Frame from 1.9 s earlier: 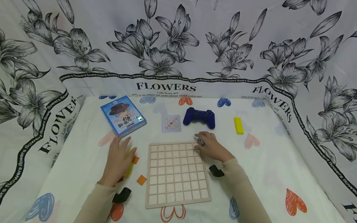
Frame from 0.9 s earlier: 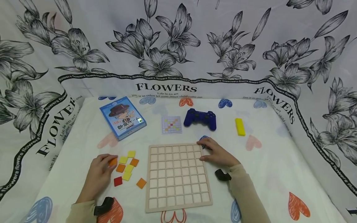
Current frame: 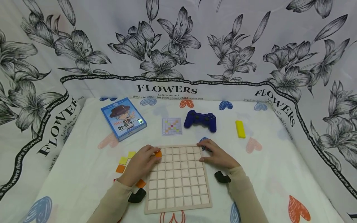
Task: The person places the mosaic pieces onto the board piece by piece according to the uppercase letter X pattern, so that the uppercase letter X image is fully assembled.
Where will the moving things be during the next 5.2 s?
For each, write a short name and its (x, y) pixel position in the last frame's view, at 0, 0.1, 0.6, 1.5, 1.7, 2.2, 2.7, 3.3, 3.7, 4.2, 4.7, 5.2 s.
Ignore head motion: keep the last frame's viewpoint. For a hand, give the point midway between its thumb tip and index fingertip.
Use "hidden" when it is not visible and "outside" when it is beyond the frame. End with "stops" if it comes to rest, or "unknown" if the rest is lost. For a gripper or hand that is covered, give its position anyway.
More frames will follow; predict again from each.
yellow square tile: (132, 154) (132, 154) (132, 154) (132, 154) (132, 154) (132, 154) (132, 155) (137, 149) (169, 149) (190, 156) stops
left hand: (155, 155) (158, 156) (159, 159) (153, 155) (136, 153) (131, 155) (129, 155) (136, 149) (168, 149) (189, 157) stops
right hand: (195, 153) (195, 153) (195, 153) (195, 153) (194, 153) (195, 154) (196, 161) (196, 162) unknown

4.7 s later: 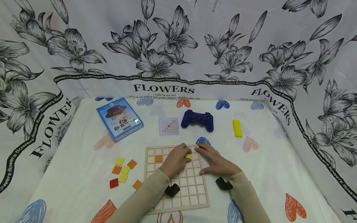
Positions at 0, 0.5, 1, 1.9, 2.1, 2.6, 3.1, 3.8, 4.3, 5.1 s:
red square tile: (114, 183) (114, 183) (114, 183) (113, 183) (113, 183) (133, 167) (163, 164) (167, 166) stops
left hand: (188, 158) (188, 157) (148, 173) (112, 184) (111, 184) (131, 170) (161, 167) (166, 167) (166, 167) (114, 163)

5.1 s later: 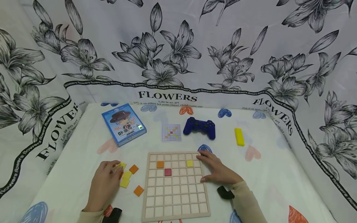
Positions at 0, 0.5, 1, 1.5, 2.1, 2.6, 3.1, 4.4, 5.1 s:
yellow square tile: (122, 165) (122, 166) (121, 167) (137, 164) (181, 168) (184, 171) stops
left hand: (117, 167) (118, 168) (117, 167) (132, 165) (177, 170) (179, 173) (180, 173) (119, 187) (116, 188)

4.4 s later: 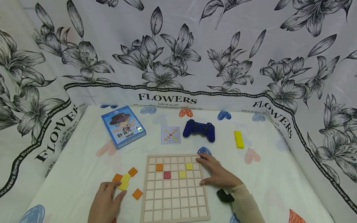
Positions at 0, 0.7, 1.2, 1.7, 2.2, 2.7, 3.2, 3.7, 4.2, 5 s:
yellow square tile: (124, 185) (120, 188) (152, 178) (174, 183) stops
orange square tile: (117, 178) (117, 178) (117, 178) (117, 178) (117, 178) (117, 178) (117, 178) (118, 178) (116, 180) (165, 191)
left hand: (118, 189) (115, 190) (147, 180) (170, 183) (172, 183) (172, 184) (121, 176) (113, 179) (111, 180) (163, 193)

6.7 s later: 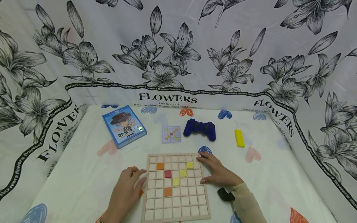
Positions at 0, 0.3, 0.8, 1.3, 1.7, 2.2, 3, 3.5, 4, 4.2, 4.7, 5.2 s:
yellow square tile: (127, 176) (127, 176) (128, 176) (127, 174) (166, 179) (187, 193) (186, 192) stops
orange square tile: (141, 193) (141, 193) (141, 193) (141, 193) (141, 193) (141, 193) (141, 193) (141, 193) (141, 193) (141, 193) (138, 193) (156, 203)
left hand: (141, 177) (127, 176) (128, 175) (127, 173) (166, 180) (187, 195) (186, 193) (184, 192) (140, 189) (132, 192) (136, 193) (153, 204)

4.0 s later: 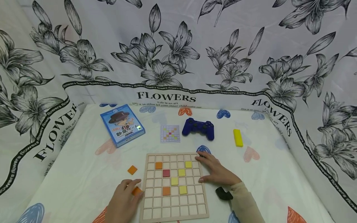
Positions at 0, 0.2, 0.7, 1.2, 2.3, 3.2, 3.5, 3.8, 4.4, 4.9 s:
orange square tile: (136, 191) (136, 191) (136, 192) (154, 203) (158, 202) (157, 202) (157, 202) (157, 202) hidden hidden
orange square tile: (132, 170) (132, 170) (132, 170) (132, 170) (132, 170) (132, 170) (131, 171) (156, 179) (186, 198) (187, 197)
left hand: (139, 188) (131, 191) (134, 193) (152, 203) (155, 206) (130, 171) (130, 172) (153, 181) (184, 202) (184, 203)

